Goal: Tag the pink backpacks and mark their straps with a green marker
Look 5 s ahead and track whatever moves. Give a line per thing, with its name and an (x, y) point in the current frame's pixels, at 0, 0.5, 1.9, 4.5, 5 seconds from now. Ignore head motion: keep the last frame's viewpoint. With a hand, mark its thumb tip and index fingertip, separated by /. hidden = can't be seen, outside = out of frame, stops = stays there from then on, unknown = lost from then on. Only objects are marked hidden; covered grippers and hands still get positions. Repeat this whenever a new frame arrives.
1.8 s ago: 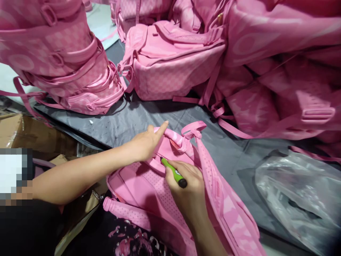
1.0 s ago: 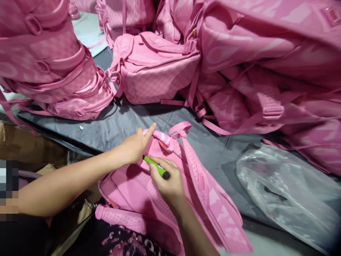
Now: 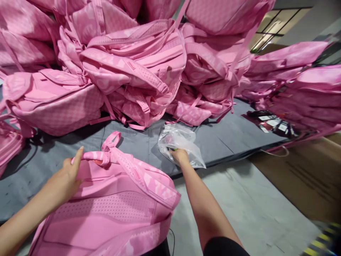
pink backpack: (109, 203) (109, 207) (65, 222) hidden hidden
green marker: (172, 173) (187, 165) (98, 183) hidden hidden
black hang tag: (172, 150) (180, 161) (122, 170) hidden hidden
left hand: (79, 171)/(80, 149) (83, 172)/(81, 148) (79, 198)/(65, 173) unknown
right hand: (168, 151)/(172, 152) (182, 164)/(181, 163) (99, 175)/(98, 181) unknown

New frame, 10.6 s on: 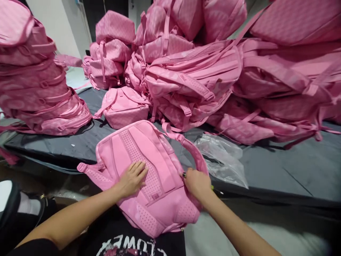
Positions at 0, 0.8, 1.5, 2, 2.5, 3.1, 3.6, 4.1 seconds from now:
pink backpack: (148, 176) (152, 163) (146, 158) (142, 155) (139, 152) stops
green marker: (198, 181) (182, 174) (175, 150) (168, 151) (174, 147) stops
left hand: (145, 179)/(149, 168) (150, 132)/(142, 126) (156, 148)/(156, 148) stops
right hand: (181, 172)/(184, 172) (178, 170)/(182, 171) (170, 148)/(169, 148) (164, 147)/(168, 145) (166, 144)/(167, 146) stops

